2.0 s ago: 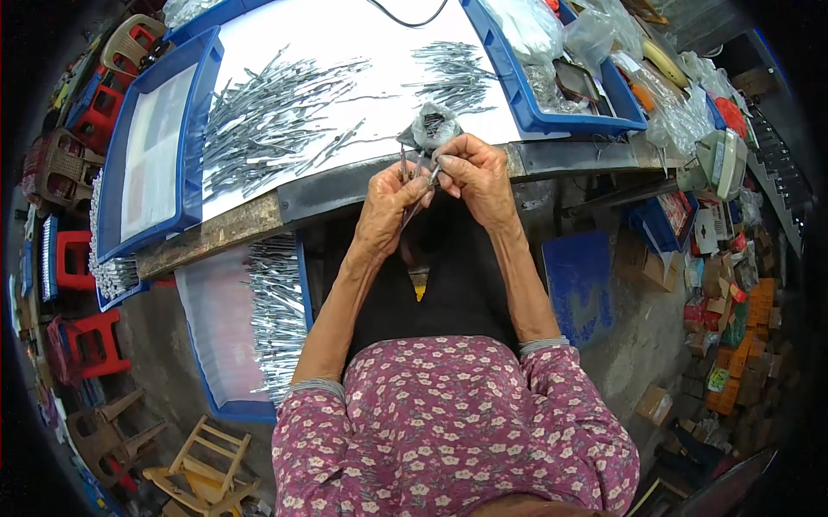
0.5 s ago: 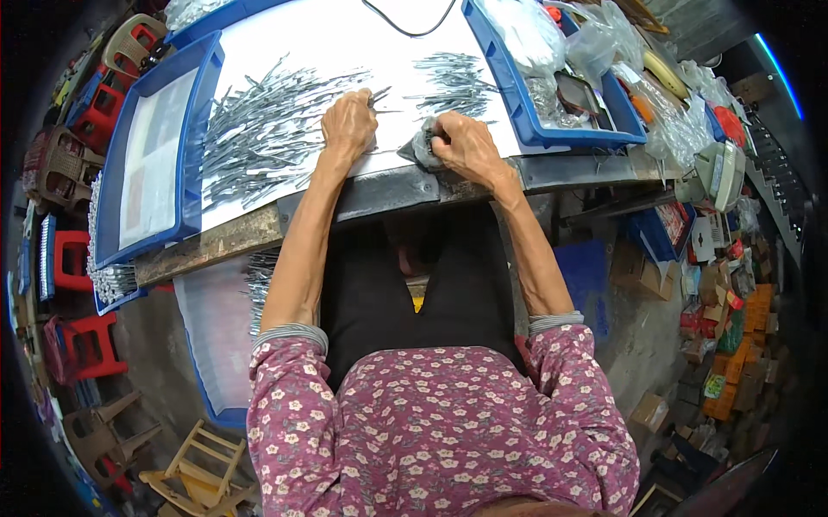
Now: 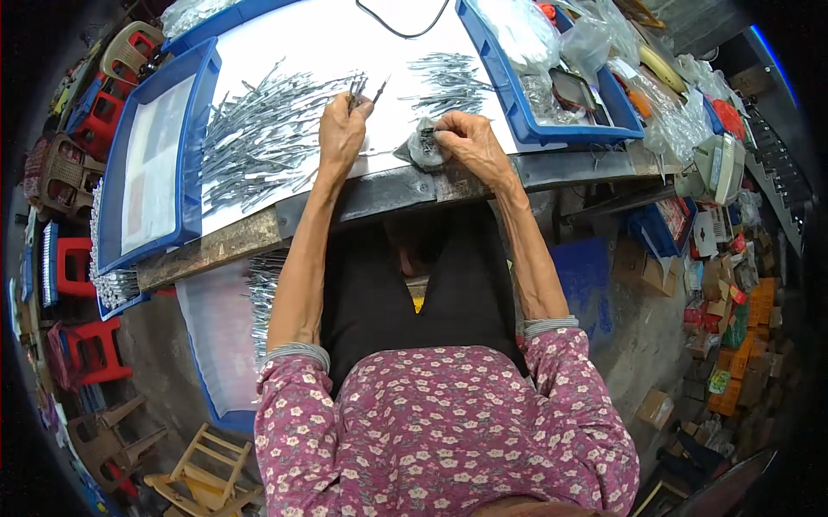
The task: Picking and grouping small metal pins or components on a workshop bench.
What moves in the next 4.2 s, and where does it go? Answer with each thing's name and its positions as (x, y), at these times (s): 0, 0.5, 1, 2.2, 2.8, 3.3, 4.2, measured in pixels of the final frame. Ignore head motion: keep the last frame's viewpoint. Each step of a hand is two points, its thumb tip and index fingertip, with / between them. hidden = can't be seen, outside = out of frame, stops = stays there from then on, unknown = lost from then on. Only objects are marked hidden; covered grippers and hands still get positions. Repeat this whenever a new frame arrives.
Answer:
bunch of thin grey pen refills: (356, 98) (388, 157) (390, 169) (394, 181) (321, 173) (337, 140) (379, 154)
left hand: (367, 108)/(362, 107) (418, 165)/(415, 158) (417, 179)/(417, 173) (423, 192)/(422, 188) (324, 150)/(339, 153) (340, 152)/(323, 153) (404, 169)/(402, 166)

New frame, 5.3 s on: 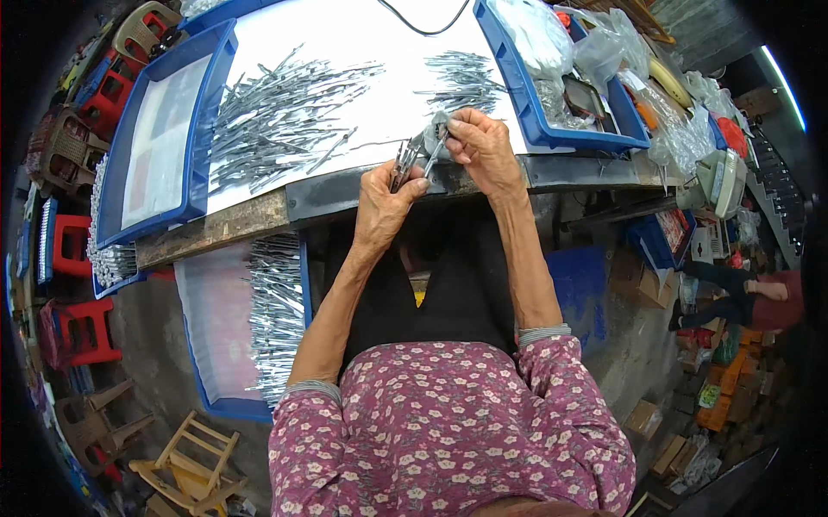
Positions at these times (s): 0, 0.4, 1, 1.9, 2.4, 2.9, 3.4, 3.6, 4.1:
bunch of thin grey pen refills: (402, 168) (418, 172) (381, 170) (379, 128) (455, 71) hidden hidden hidden hidden
thin grey pen refill: (376, 143) (376, 143) hidden hidden hidden hidden (388, 144) (387, 136) (431, 158)
left hand: (430, 183)/(420, 180) (439, 190)/(433, 188) (395, 170)/(397, 174) (393, 110)/(396, 117) (464, 74)/(467, 69) (451, 78)/(466, 65) (373, 143)/(375, 139) (373, 140)/(377, 136) (430, 167)/(429, 168)
right hand: (454, 121)/(449, 124) (458, 140)/(455, 144) (451, 125)/(453, 125) (454, 132)/(460, 135) (482, 179)/(485, 178) (488, 189)/(489, 178) (466, 186)/(460, 174) (471, 172)/(462, 167) (469, 153)/(458, 147)

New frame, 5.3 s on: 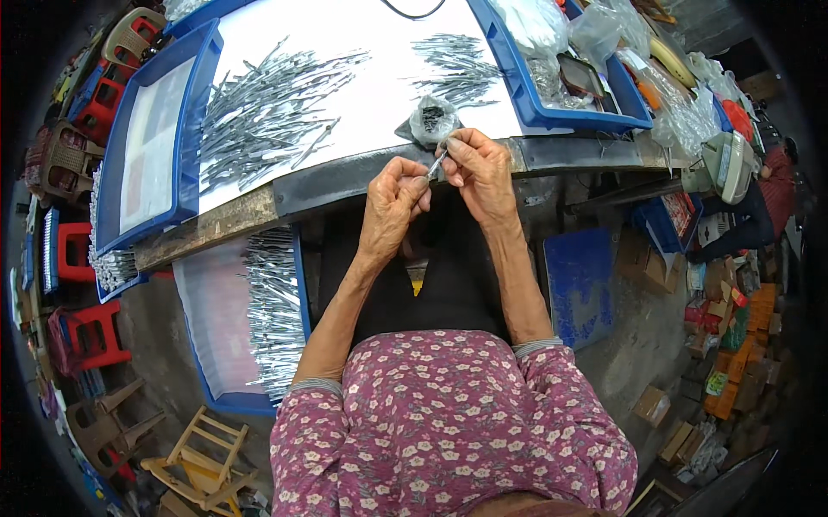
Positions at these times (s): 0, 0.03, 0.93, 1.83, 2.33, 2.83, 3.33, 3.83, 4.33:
thin grey pen refill: (432, 171) (432, 171) (350, 147) (328, 130) (330, 121) (381, 140) (393, 142) (389, 140) (383, 121)
thin grey pen refill: (317, 142) (317, 142) (317, 142) (335, 130) (346, 123) (399, 166) (412, 166) (411, 166) (411, 140)
left hand: (427, 177)/(427, 178) (427, 177)/(427, 178) (352, 155)/(351, 147) (320, 138)/(314, 136) (339, 134)/(341, 140) (403, 151)/(408, 151) (420, 157)/(418, 156) (417, 153)/(417, 152) (409, 127)/(412, 126)
right hand: (455, 140)/(447, 141) (454, 141)/(446, 142) (436, 114)/(437, 109) (439, 117)/(443, 116) (437, 112)/(448, 112) (443, 106)/(442, 112) (443, 106)/(442, 112) (445, 106)/(442, 109) (443, 115)/(441, 119)

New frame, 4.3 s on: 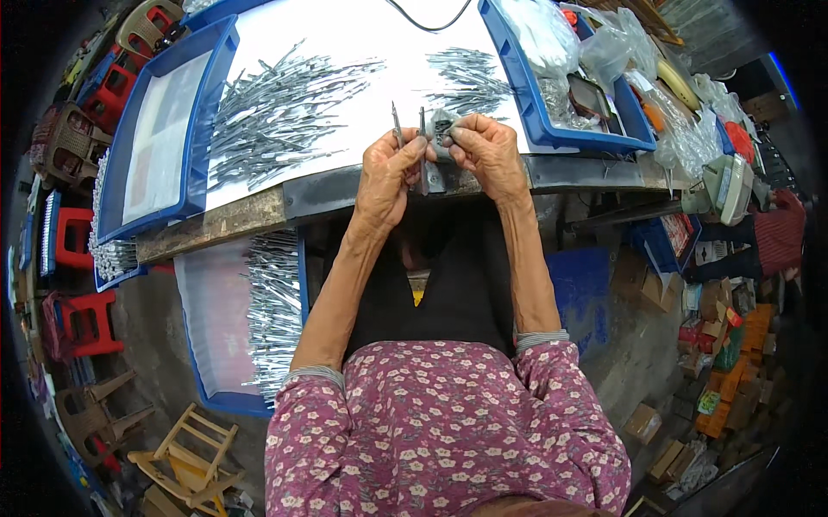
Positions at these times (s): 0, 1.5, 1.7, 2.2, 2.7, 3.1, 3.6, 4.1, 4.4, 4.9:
thin grey pen refill: (397, 132) (411, 165) (411, 167) (419, 184) (386, 164) (343, 163) (279, 156) hidden hidden hidden
thin grey pen refill: (423, 153) (431, 185) (430, 187) (445, 188) (403, 195) (360, 187) (289, 157) hidden hidden hidden
left hand: (423, 139)/(424, 138) (441, 183)/(436, 179) (439, 184)/(436, 181) (448, 198)/(441, 195) (414, 180)/(410, 176) (362, 175)/(371, 173) (288, 158)/(298, 167) (317, 154)/(311, 149) (315, 149)/(313, 143) (323, 151)/(327, 144)
right hand: (456, 130)/(453, 133) (460, 125)/(451, 127) (458, 127)/(451, 130) (461, 159)/(456, 162) (455, 126)/(456, 128) (449, 134)/(452, 133) (453, 129)/(459, 127) (461, 116)/(456, 125) (460, 122)/(457, 120) (464, 127)/(462, 116)

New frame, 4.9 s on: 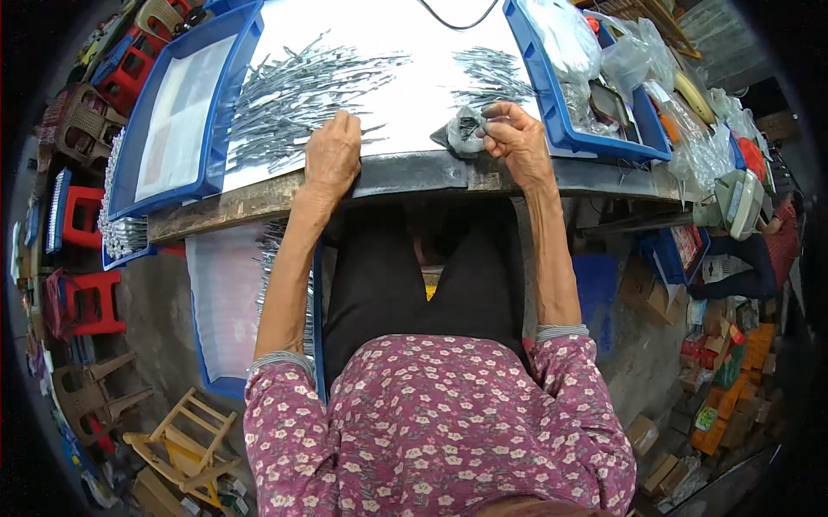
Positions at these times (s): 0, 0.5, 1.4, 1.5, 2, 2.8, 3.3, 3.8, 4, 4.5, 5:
thin grey pen refill: hidden (396, 118) (427, 165) (427, 165) (437, 179) (427, 178) (420, 174) (414, 176) (413, 179) (409, 171) (439, 88)
thin grey pen refill: hidden (409, 123) (457, 160) (458, 160) (462, 187) (449, 182) (435, 195) (429, 198) (431, 200) (427, 178) hidden
left hand: (346, 140)/(350, 133) (392, 129)/(393, 121) (453, 176)/(448, 171) (455, 177)/(449, 169) (457, 199)/(453, 195) (450, 195)/(443, 190) (440, 187)/(444, 187) (432, 184)/(440, 196) (431, 185)/(440, 198) (428, 180)/(436, 189) (444, 107)/(449, 101)
right hand: (488, 125)/(486, 114) (491, 119)/(483, 115) (495, 126)/(482, 126) (492, 126)/(481, 128) (491, 152)/(482, 157) (482, 128)/(478, 135) (480, 128)/(479, 125) (481, 126)/(480, 122) stops

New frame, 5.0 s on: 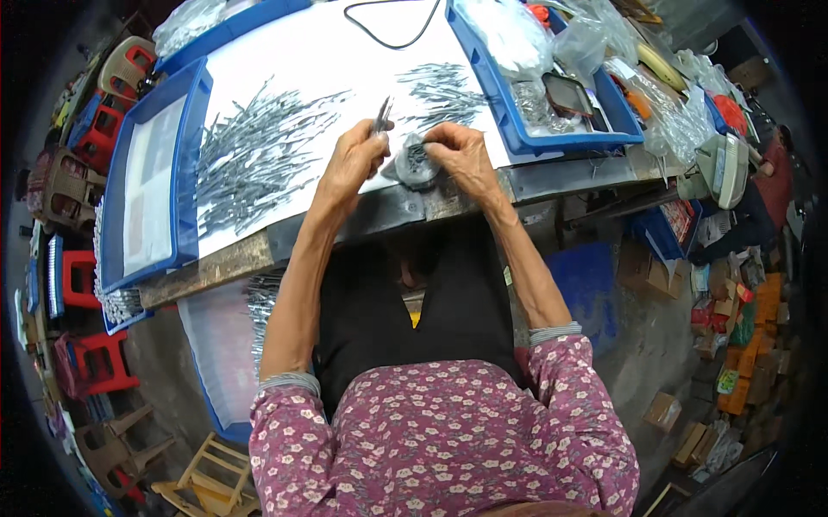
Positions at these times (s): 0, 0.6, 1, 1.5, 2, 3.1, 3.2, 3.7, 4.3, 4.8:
thin grey pen refill: hidden hidden hidden hidden hidden (403, 194) (403, 194) (405, 198) (421, 223) (376, 213)
left hand: (387, 140)/(394, 131) (442, 92)/(448, 85) (426, 98)/(440, 81) (272, 184)/(273, 170) (302, 185)/(300, 176) (401, 205)/(404, 197) (401, 206)/(403, 198) (399, 212)/(403, 206) (417, 231)/(419, 228) (374, 222)/(377, 216)
right hand: (429, 147)/(425, 144) (479, 150)/(472, 148) (472, 158)/(472, 149) (447, 163)/(448, 154) (431, 170)/(432, 163) (430, 166)/(423, 166) (430, 166)/(423, 166) (425, 170)/(419, 171) (437, 204)/(434, 206) (429, 148)/(433, 153)

